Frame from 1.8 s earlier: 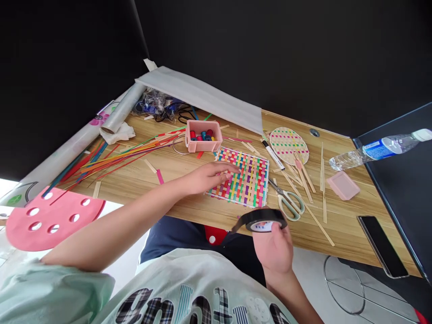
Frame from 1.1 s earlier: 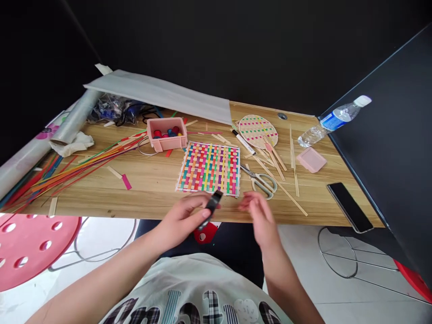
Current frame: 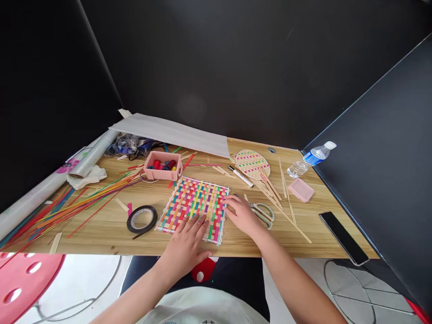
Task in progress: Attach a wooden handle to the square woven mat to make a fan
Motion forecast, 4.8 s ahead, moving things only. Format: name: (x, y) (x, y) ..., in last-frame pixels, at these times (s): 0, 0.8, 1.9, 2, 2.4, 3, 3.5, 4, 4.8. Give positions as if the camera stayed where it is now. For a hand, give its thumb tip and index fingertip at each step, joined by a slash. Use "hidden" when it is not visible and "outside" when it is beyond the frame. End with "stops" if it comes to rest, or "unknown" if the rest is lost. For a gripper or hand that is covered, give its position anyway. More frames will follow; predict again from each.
square colorful woven mat: (196, 208) (201, 220) (201, 208) (201, 212) (205, 215) (199, 214) (191, 180) (187, 170) (191, 165)
wooden fan handle: (268, 188) (267, 184) (253, 264) (244, 262) (236, 235) (235, 245) (223, 258) (219, 253) (219, 252)
left hand: (211, 253)/(210, 223) (196, 255)/(211, 245) (199, 236)/(209, 228) (199, 242)/(207, 234) (194, 269)/(189, 261) (212, 240)/(209, 256) (209, 226)/(210, 234) (208, 226)/(210, 232) (206, 233)/(211, 231)
right hand: (226, 207)/(221, 204) (273, 192)/(272, 190) (249, 278)/(247, 255) (239, 270)/(236, 256) (224, 235)/(231, 243) (235, 251)/(224, 254) (224, 261)/(215, 263) (221, 259)/(214, 262) (221, 260)/(216, 263)

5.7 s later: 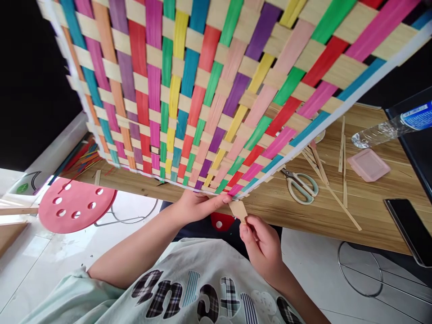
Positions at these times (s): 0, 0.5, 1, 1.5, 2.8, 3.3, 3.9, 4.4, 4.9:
square colorful woven mat: (216, 90) (231, 14) outside outside outside outside outside (325, 15) outside
wooden fan handle: (242, 217) (252, 170) (244, 136) (240, 133) (238, 131) (238, 133) (245, 145) (247, 139) (272, 126)
left hand: (229, 200)/(238, 193) (264, 152)/(253, 162) (262, 98)/(247, 125) (258, 103)/(255, 117) (242, 90)/(239, 100) (240, 93)/(239, 101) (256, 107)/(251, 108) (250, 106)/(248, 108) (276, 140)/(277, 111)
right hand: (243, 227)/(238, 226) (255, 178)/(251, 178) (246, 133)/(244, 132) (264, 95)/(263, 96) (253, 99)/(252, 95) (259, 93)/(256, 93) (263, 93)/(260, 89) (272, 101)/(270, 92) (271, 118)/(278, 100)

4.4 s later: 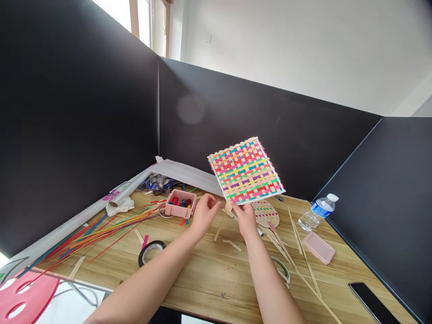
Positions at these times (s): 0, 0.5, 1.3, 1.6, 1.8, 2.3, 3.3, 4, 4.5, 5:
black tape roll: (152, 253) (152, 253) (152, 253) (152, 253) (152, 253) (152, 253) (182, 243) (229, 217) stops
square colorful woven mat: (246, 171) (240, 165) (229, 166) (232, 168) (232, 168) (237, 176) (220, 221) stops
wooden fan handle: (222, 223) (234, 214) (225, 212) (226, 225) (226, 228) (239, 244) (228, 299) stops
left hand: (221, 203)/(221, 203) (236, 223)/(235, 207) (223, 204)/(221, 203) (227, 207)/(225, 206) (229, 208)/(226, 206) (188, 188)/(187, 187) (187, 252)/(190, 230) (225, 220)/(226, 214) (230, 228)/(231, 218) (229, 229)/(227, 219)
right hand: (232, 201)/(231, 196) (233, 210)/(234, 201) (227, 213)/(227, 212) (226, 208)/(225, 209) (228, 208)/(227, 210) (241, 213)/(242, 212) (244, 246)/(241, 240) (233, 219)/(232, 210) (235, 226)/(233, 218) (236, 227)/(236, 220)

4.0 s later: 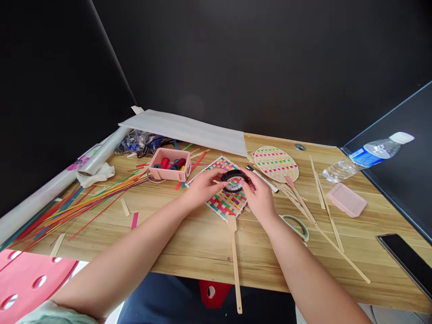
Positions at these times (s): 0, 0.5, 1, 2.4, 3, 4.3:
black tape roll: (234, 180) (235, 188) (235, 186) (231, 189) (239, 188) (235, 186)
left hand: (229, 182)/(230, 175) (236, 197)/(237, 182) (234, 201)/(230, 186) (234, 190)/(230, 198) (236, 206)/(233, 178) (231, 202)/(227, 201)
right hand: (241, 180)/(239, 168) (244, 192)/(240, 183) (246, 195)/(244, 187) (231, 208)/(241, 177) (259, 177)/(244, 189) (253, 193)/(239, 191)

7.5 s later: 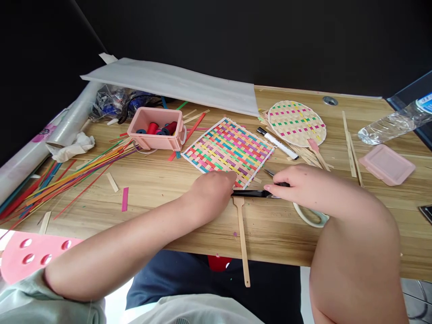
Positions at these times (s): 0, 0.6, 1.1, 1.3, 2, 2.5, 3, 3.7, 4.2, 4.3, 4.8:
black tape roll: (278, 187) (277, 188) (278, 188) (277, 188) (287, 198) (292, 211) (283, 245) (334, 241) hidden hidden hidden
square colorful woven mat: (229, 151) (229, 151) (229, 151) (229, 151) (229, 151) (227, 162) (211, 185) (209, 171) (200, 190) (202, 194) (204, 179)
wooden fan handle: (242, 238) (242, 238) (242, 238) (242, 238) (242, 238) (248, 255) (244, 294) (255, 293) outside outside outside
left hand: (226, 186)/(228, 190) (228, 191)/(226, 190) (238, 191)/(243, 192) (236, 191)/(243, 191) (225, 201)/(238, 193) (242, 256)/(248, 213) (223, 261)/(232, 248) (228, 242)/(238, 241) (199, 298)/outside unknown
right hand: (264, 185)/(285, 200) (263, 186)/(284, 200) (265, 186)/(286, 199) (265, 186)/(285, 199) (268, 188)/(276, 196) (272, 198)/(287, 211) (271, 231)/(284, 245) (349, 211)/(330, 205) unknown

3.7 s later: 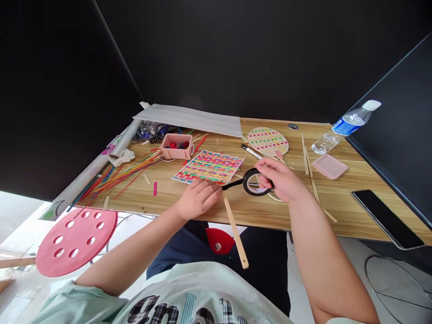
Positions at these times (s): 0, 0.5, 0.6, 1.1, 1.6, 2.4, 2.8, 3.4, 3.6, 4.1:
black tape roll: (257, 182) (252, 192) (251, 195) (225, 205) (223, 204) (218, 194) (206, 194) (206, 170) (211, 162) (218, 150)
square colorful woven mat: (209, 168) (205, 173) (206, 174) (207, 167) (205, 170) (209, 165) (200, 159) (209, 157) (210, 150) (220, 147)
wooden fan handle: (234, 228) (197, 253) (188, 252) (179, 246) (212, 245) (223, 241) (227, 238) (258, 120) (258, 70) (251, 37)
left hand: (218, 195)/(223, 192) (206, 198)/(205, 196) (202, 197)/(200, 197) (196, 194)/(195, 191) (204, 195)/(213, 192) (210, 188)/(220, 184) (207, 180)/(216, 175) (190, 168)/(198, 165) (195, 163)/(199, 159) (171, 174)/(169, 185)
right hand: (254, 166)/(259, 171) (255, 175)/(255, 176) (254, 178)/(254, 178) (234, 198)/(222, 193) (222, 202)/(214, 198) (229, 181)/(220, 175) (224, 177)/(212, 173) (225, 148)/(215, 148) (226, 138)/(217, 139) (234, 123)/(224, 123)

